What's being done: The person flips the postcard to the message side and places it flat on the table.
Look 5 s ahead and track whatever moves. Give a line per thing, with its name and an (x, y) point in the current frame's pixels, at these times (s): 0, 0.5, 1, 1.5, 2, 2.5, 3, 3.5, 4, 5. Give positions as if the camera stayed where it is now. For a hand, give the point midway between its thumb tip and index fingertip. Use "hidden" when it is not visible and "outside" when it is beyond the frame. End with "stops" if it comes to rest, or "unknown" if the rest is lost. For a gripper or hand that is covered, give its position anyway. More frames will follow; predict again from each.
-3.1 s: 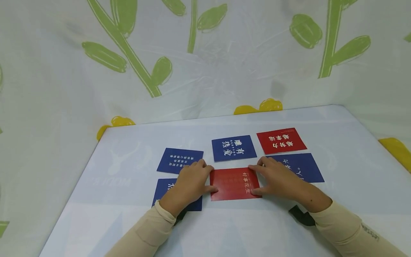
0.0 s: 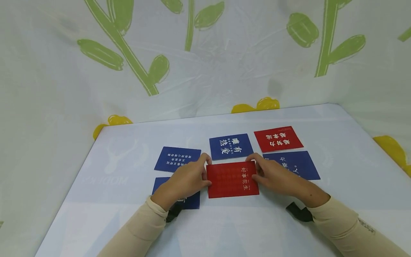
red postcard with gold lettering and white back: (232, 179) (233, 179) (233, 178) (232, 175) (231, 171) (231, 168) (231, 168) (232, 170) (232, 172) (233, 176)
right hand: (248, 172) (248, 170) (249, 169) (250, 168) (251, 167) (252, 167) (253, 172) (253, 177) (253, 180) (252, 185)

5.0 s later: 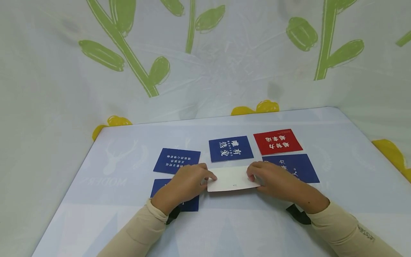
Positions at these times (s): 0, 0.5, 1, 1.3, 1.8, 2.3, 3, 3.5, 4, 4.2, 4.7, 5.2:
left hand: (211, 184) (211, 187) (211, 188) (214, 190) stops
right hand: (252, 187) (247, 190) (246, 190) (246, 190) (245, 191) (245, 191) (245, 190) (244, 167) (240, 155) (240, 151) (236, 148) (235, 149)

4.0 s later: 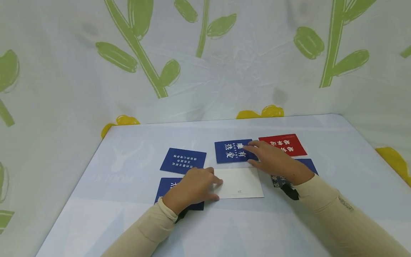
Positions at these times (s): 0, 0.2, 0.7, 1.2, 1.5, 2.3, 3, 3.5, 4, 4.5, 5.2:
left hand: (220, 193) (220, 193) (220, 192) (220, 192) (220, 192) (221, 192) (224, 175) (228, 155) (224, 151) stops

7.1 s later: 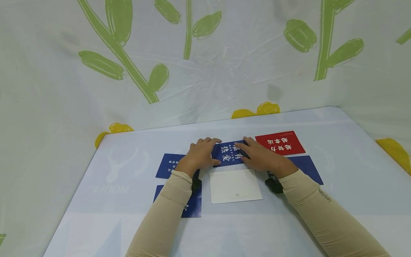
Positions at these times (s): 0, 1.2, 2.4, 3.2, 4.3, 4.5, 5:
left hand: (220, 152) (220, 151) (216, 152) (216, 152) (210, 148) stops
right hand: (237, 153) (236, 152) (243, 143) (249, 146) stops

